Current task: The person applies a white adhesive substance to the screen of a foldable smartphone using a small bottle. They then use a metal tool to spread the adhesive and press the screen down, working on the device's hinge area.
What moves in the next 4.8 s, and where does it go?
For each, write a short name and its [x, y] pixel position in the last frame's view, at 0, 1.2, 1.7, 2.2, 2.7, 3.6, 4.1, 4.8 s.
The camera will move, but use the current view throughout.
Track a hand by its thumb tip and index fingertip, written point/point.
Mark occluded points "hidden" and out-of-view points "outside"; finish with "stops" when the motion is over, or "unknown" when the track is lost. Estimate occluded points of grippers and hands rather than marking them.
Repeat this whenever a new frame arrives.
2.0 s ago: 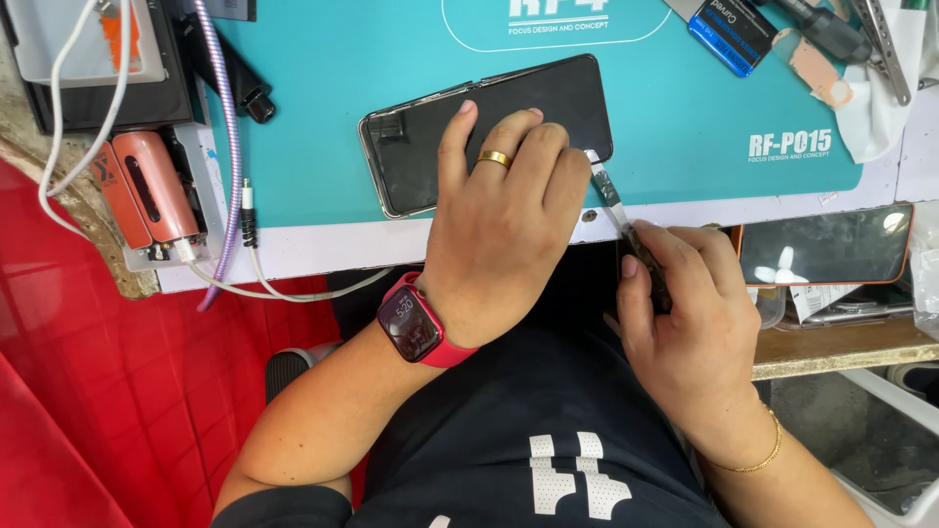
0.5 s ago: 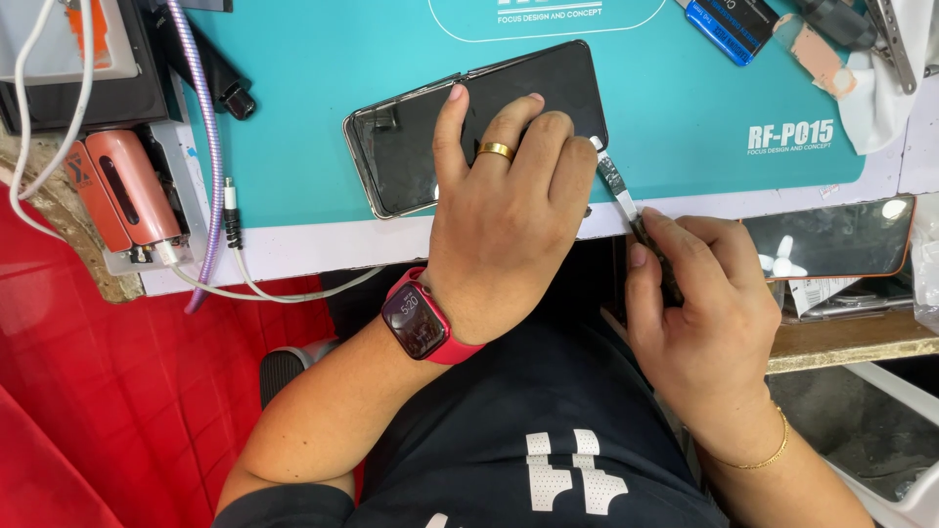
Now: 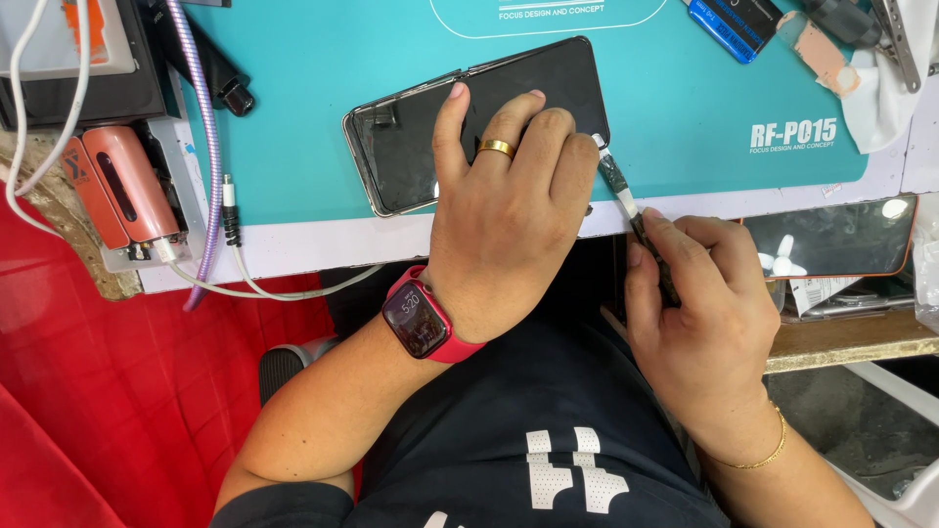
black foldable smartphone: [475, 126] [504, 160] [505, 159] [507, 156] [508, 156] [461, 139] [462, 133] [461, 123]
thin metal spatula with dark handle: [638, 229] [653, 176] [652, 172] [652, 169] [653, 168] [802, 146] [696, 127] [625, 134]
left hand: [579, 134]/[568, 169] [525, 248]/[488, 154] [523, 243]/[488, 156] [524, 243]/[487, 156] [524, 242]/[486, 157] [408, 212]/[456, 93] [519, 214]/[537, 56] [538, 176]/[557, 36]
right hand: [650, 241]/[652, 213] [661, 193]/[662, 151] [665, 186]/[661, 149] [666, 184]/[659, 147] [668, 181]/[658, 147] [803, 160]/[798, 142] [690, 111]/[685, 102] [616, 113]/[619, 136]

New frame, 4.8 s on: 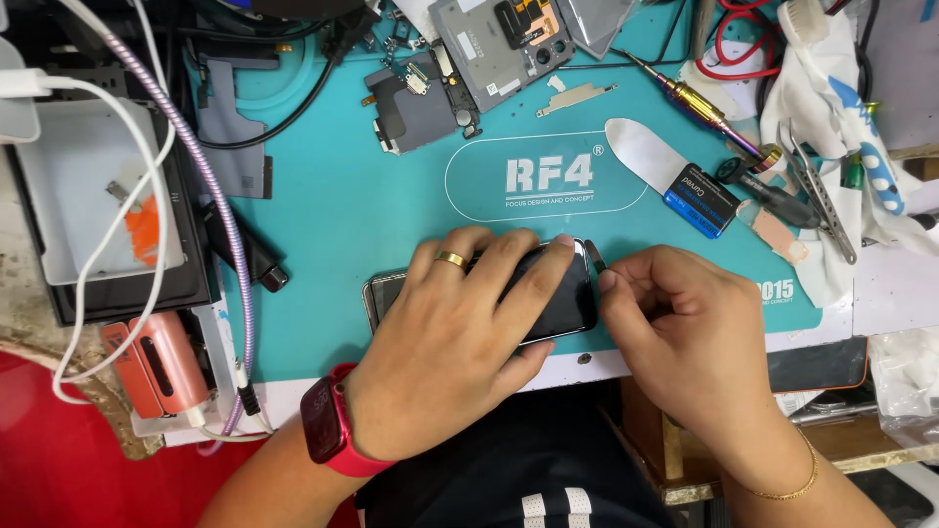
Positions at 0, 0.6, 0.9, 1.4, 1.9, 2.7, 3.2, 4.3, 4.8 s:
thin metal spatula with dark handle: [622, 298] [611, 302] [609, 320] [614, 365] [608, 334] [601, 303] [611, 328] [672, 372] [767, 284]
left hand: [549, 340]/[566, 244] [555, 337]/[558, 243] [546, 311]/[555, 244] [522, 286]/[548, 253] [535, 300]/[546, 252] [542, 324]/[542, 255] [550, 332]/[547, 254] [549, 338]/[546, 261] [547, 340]/[549, 266]
right hand: [613, 279]/[617, 298] [606, 284]/[611, 306] [611, 305]/[616, 325] [624, 351]/[625, 368] [613, 310]/[614, 328] [608, 282]/[610, 305] [609, 302]/[615, 320] [663, 350]/[661, 351] unknown

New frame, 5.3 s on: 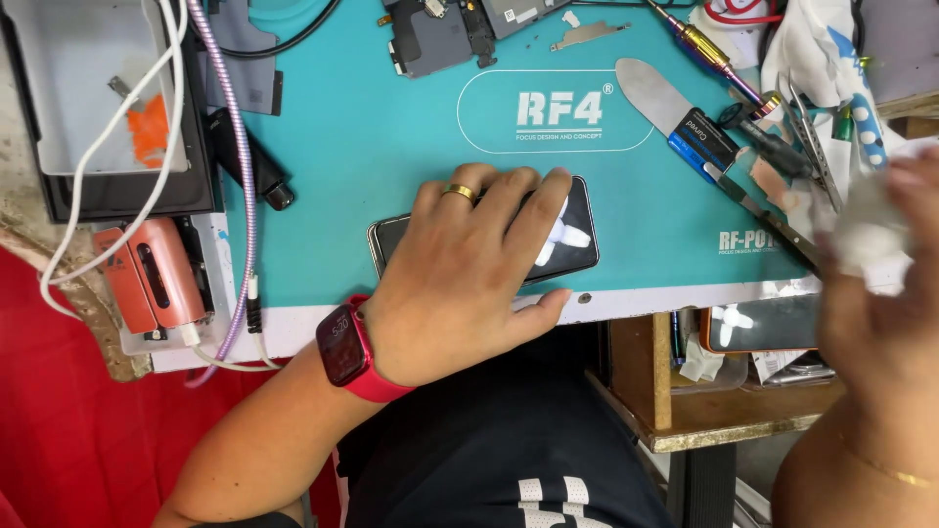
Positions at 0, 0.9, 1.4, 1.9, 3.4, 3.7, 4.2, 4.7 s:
thin metal spatula with dark handle: [760, 214] [760, 214] [760, 214] [760, 214] [629, 282] [627, 286] [617, 250] [620, 261]
small translucent bottle with needle tip: [873, 235] [672, 127] [840, 186] outside hidden hidden hidden hidden
left hand: [566, 291]/[560, 183] [551, 279]/[560, 178] stops
right hand: [833, 226]/[889, 172] [661, 131]/[626, 137] unknown

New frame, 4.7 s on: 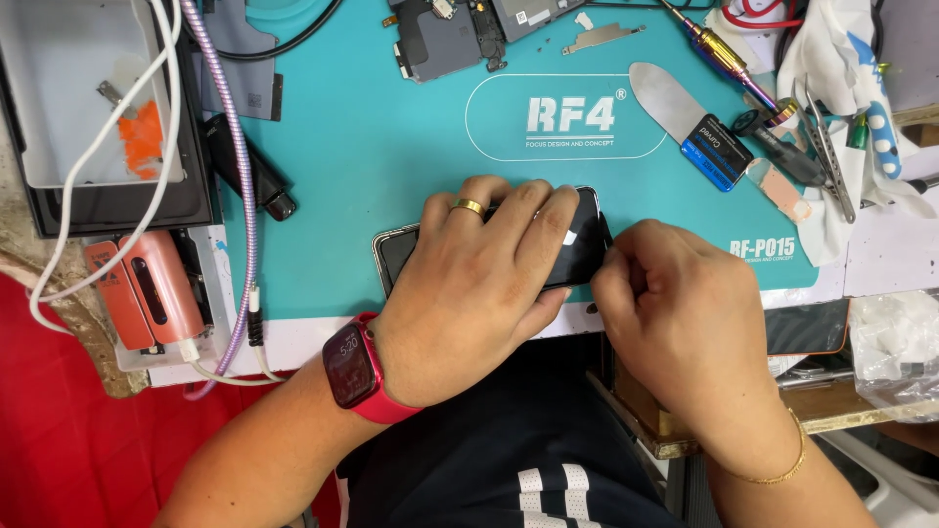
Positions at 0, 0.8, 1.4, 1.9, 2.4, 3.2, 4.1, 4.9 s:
black foldable smartphone: [491, 251] [491, 253] [493, 253] [492, 255] [493, 259] [491, 281] [542, 238] [516, 229]
thin metal spatula with dark handle: [628, 274] [637, 319] [628, 265] [630, 282] [632, 293] hidden [870, 238] [870, 238]
left hand: [563, 292]/[567, 195] [562, 290]/[570, 202] [561, 292]/[570, 200] [560, 291]/[567, 203] [561, 293]/[566, 207] [375, 339]/[326, 262] [509, 101]/[509, 91] [501, 301]/[506, 312]
right hand: [621, 257]/[631, 279] [631, 302]/[633, 318] [622, 246]/[626, 270] [622, 263]/[624, 277] [627, 276]/[635, 300] unknown

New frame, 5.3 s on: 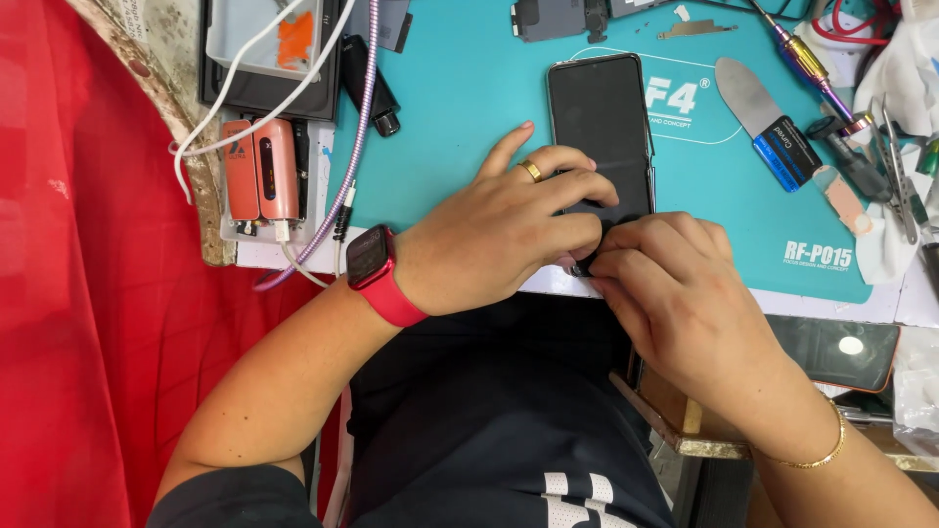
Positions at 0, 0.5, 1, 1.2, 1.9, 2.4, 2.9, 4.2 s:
right hand: [594, 277]/[599, 274] [592, 274]/[590, 277] [590, 273]/[591, 274] [592, 277]/[597, 275] [596, 271]/[601, 280] [607, 269]/[611, 275] [609, 267]/[612, 275] [622, 266]/[623, 271]

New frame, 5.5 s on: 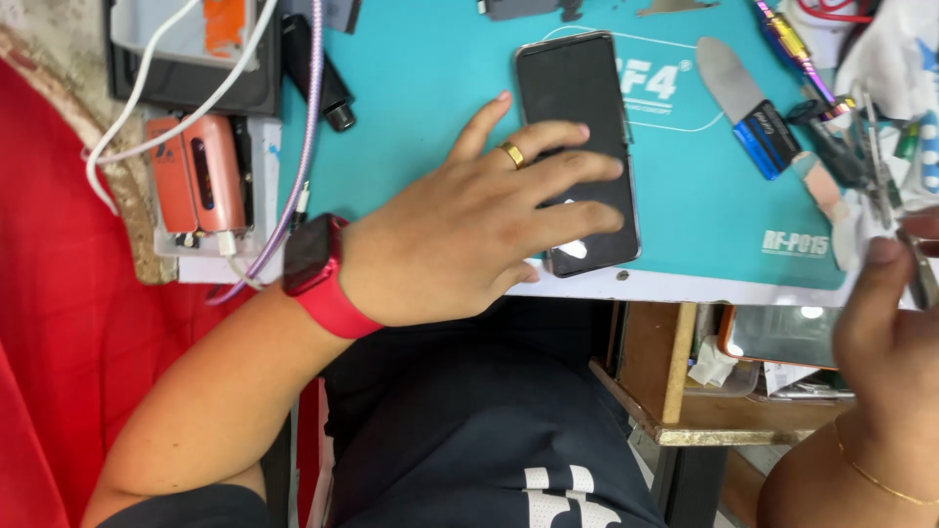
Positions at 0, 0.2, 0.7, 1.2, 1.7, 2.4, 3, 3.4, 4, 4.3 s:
black foldable smartphone: [578, 154] [584, 152] [560, 173] [548, 201] [545, 191] [543, 196] [542, 196] [542, 196] [542, 205] [542, 207]
thin metal spatula with dark handle: hidden [913, 245] [937, 252] [756, 296] [677, 260] [670, 264] [672, 254] [670, 250] [669, 237] [671, 230]
left hand: [527, 263]/[607, 223] [546, 219]/[681, 188] [601, 285]/[673, 172] [635, 266]/[639, 149] [617, 260]/[637, 140] [618, 258]/[642, 122] [618, 261]/[634, 135] [617, 256]/[633, 138] [616, 259]/[628, 141] [616, 262]/[627, 145]

